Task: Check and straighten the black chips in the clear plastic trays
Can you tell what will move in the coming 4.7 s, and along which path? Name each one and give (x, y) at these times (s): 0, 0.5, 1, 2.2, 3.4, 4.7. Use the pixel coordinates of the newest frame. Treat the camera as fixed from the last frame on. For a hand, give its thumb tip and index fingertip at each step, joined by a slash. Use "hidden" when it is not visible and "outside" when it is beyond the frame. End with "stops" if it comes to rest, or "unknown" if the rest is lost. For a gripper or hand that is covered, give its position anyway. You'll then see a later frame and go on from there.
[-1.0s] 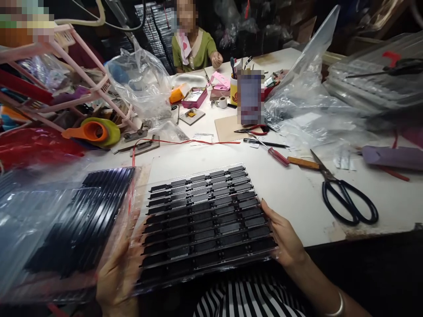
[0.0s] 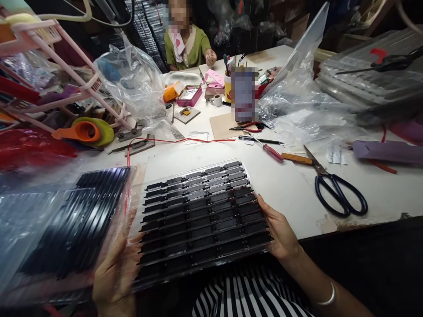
clear plastic tray of black chips: (197, 218) (205, 212) (200, 216) (214, 207) (210, 209) (198, 201)
right hand: (253, 196)/(242, 189) (256, 196)/(241, 193) (263, 197)/(247, 191) (270, 200)/(261, 191) (265, 199)/(253, 193) (257, 201)/(246, 188)

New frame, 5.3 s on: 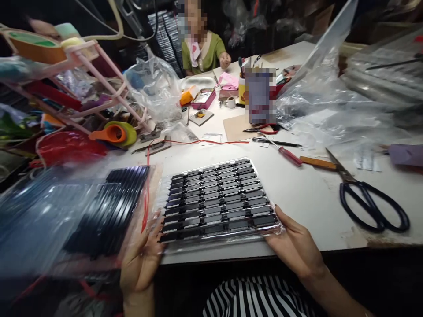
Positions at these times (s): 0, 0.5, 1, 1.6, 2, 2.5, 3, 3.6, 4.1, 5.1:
clear plastic tray of black chips: (213, 199) (216, 199) (215, 199) (214, 197) (212, 197) (204, 196) (206, 192) (209, 193) (211, 191) (213, 190)
left hand: (150, 235)/(149, 210) (148, 240)/(147, 213) (149, 232)/(153, 210) (151, 236)/(148, 209) (149, 236)/(149, 212) (141, 229)/(141, 207) (152, 227)/(153, 206) (155, 228)/(159, 210) (159, 227)/(164, 212) (161, 226)/(165, 212)
right hand: (272, 203)/(261, 197) (273, 207)/(263, 194) (273, 207)/(262, 193) (270, 209)/(258, 198) (271, 209)/(255, 200) (266, 210)/(251, 207) (268, 216)/(254, 211) (270, 216)/(257, 208) (274, 211)/(258, 212) (276, 212)/(262, 219)

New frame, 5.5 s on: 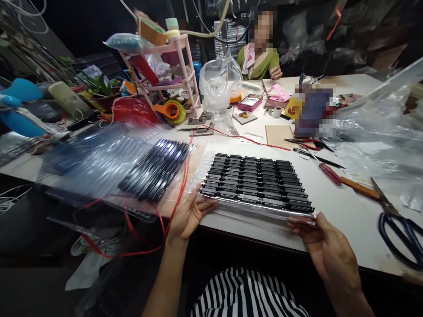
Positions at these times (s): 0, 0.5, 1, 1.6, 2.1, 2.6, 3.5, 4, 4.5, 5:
clear plastic tray of black chips: (251, 181) (243, 194) (239, 196) (249, 189) (246, 191) (241, 187) (241, 191) (243, 189) (247, 195) (248, 196)
left hand: (196, 193)/(203, 183) (197, 190)/(197, 179) (204, 207)/(200, 194) (231, 163)/(229, 153) (198, 199)/(189, 184) (200, 182)/(192, 168) (197, 187)/(196, 177) (204, 187)/(200, 172) (196, 187)/(191, 175) (194, 191)/(193, 187)
right hand: (317, 214)/(300, 217) (257, 259)/(248, 274) (295, 198)/(286, 191) (246, 263)/(230, 244) (306, 188)/(300, 178) (295, 201)/(295, 183) (271, 160)/(272, 152) (307, 200)/(301, 189) (315, 204)/(305, 196) (312, 209)/(305, 196)

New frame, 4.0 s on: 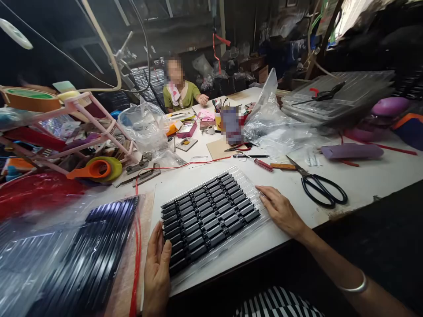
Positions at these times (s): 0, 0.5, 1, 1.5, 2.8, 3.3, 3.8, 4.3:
black chip: hidden hidden (222, 206) (222, 206) (222, 206) (213, 197) (211, 195) (247, 243)
left hand: (169, 241)/(159, 224) (156, 249)/(149, 235) (155, 257)/(157, 248) (163, 248)/(159, 237) (165, 253)/(158, 240) (211, 199)/(216, 199) (210, 197)/(210, 190) (238, 255)/(241, 238)
right hand: (262, 195)/(255, 187) (267, 196)/(260, 192) (269, 201)/(261, 191) (269, 199)/(261, 189) (264, 198)/(257, 194) (261, 201)/(252, 195) (263, 208)/(253, 201) (253, 252)/(241, 242)

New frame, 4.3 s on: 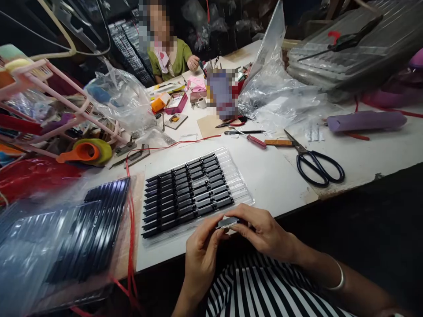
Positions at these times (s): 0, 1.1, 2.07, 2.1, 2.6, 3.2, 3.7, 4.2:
red-handled screwdriver: (248, 137) (248, 137) (248, 137) (248, 137) (249, 136) (278, 173) (268, 264) (243, 234)
black chip: (227, 223) (223, 236) (225, 245) (225, 245) (217, 229) (220, 233) (221, 234) (218, 234)
left hand: (221, 231)/(225, 217) (224, 240)/(230, 226) (226, 251)/(232, 241) (226, 251)/(231, 241) (221, 231)/(219, 219) (228, 230)/(227, 216) (231, 228)/(232, 221) (225, 230)/(229, 221)
right hand: (234, 230)/(223, 221) (234, 239)/(219, 231) (233, 253)/(216, 246) (232, 252)/(215, 244) (257, 154)/(254, 155) (264, 176)/(259, 173) (245, 253)/(230, 247) (229, 242)/(216, 248)

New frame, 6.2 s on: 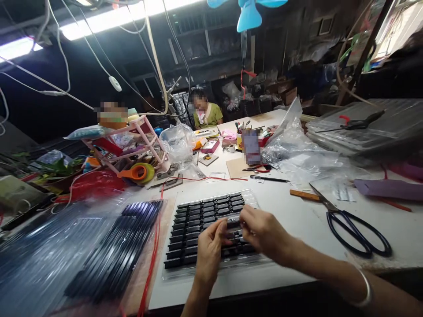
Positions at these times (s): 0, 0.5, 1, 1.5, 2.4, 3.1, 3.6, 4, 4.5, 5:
red-handled screwdriver: hidden hidden (288, 264) (257, 266) (266, 277) (277, 314) hidden hidden hidden (266, 255)
black chip: (232, 221) (231, 274) (238, 277) (233, 279) (247, 289) outside (249, 282) (228, 212) hidden hidden
black chip: hidden (250, 211) (250, 211) (250, 211) (250, 211) (250, 211) (250, 211) (249, 211) (249, 211) (240, 237)
left hand: (223, 220)/(228, 218) (238, 272)/(236, 253) (244, 278)/(246, 262) (239, 278)/(242, 263) (245, 300)/(212, 252) outside (236, 284)/(239, 281) (212, 257)/(214, 243) (221, 247)/(226, 234) (243, 244)/(240, 234)
right hand: (247, 220)/(242, 226) (265, 274)/(247, 253) (271, 276)/(264, 273) (248, 279)/(244, 284) (261, 297)/(253, 285) outside (257, 290)/(252, 283) (231, 212)/(232, 213) (257, 212)/(254, 211) (259, 242)/(253, 247)

